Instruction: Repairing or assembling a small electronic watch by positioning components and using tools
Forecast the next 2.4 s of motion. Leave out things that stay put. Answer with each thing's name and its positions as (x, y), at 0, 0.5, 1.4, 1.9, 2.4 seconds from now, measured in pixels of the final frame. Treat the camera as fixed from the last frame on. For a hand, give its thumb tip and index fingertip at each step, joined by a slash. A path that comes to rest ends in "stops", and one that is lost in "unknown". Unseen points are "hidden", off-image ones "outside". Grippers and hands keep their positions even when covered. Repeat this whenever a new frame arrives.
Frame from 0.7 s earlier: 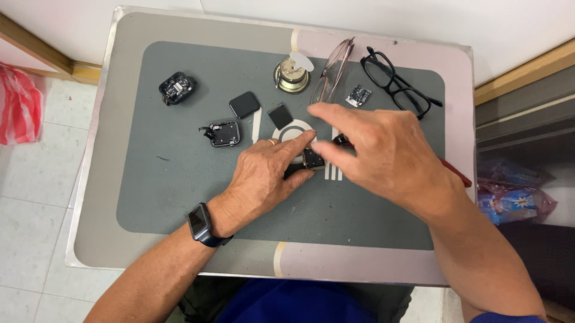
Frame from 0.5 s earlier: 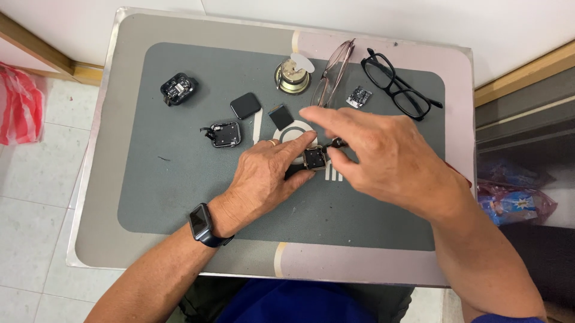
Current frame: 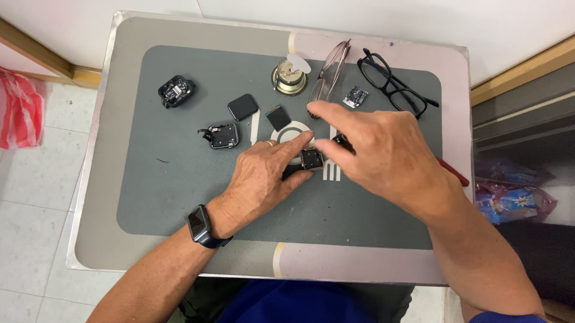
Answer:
black precision screwdriver: (342, 140) (343, 140) (341, 140) (421, 105) (483, 93)
left hand: (308, 173)/(308, 134) (308, 174)/(308, 135) (306, 157)/(304, 146) (287, 109)/(287, 108) (294, 62)/(295, 61)
right hand: (319, 143)/(315, 107) (339, 144)/(310, 108) (337, 139)/(314, 104) (404, 106)/(410, 50) (472, 87)/(501, 26)

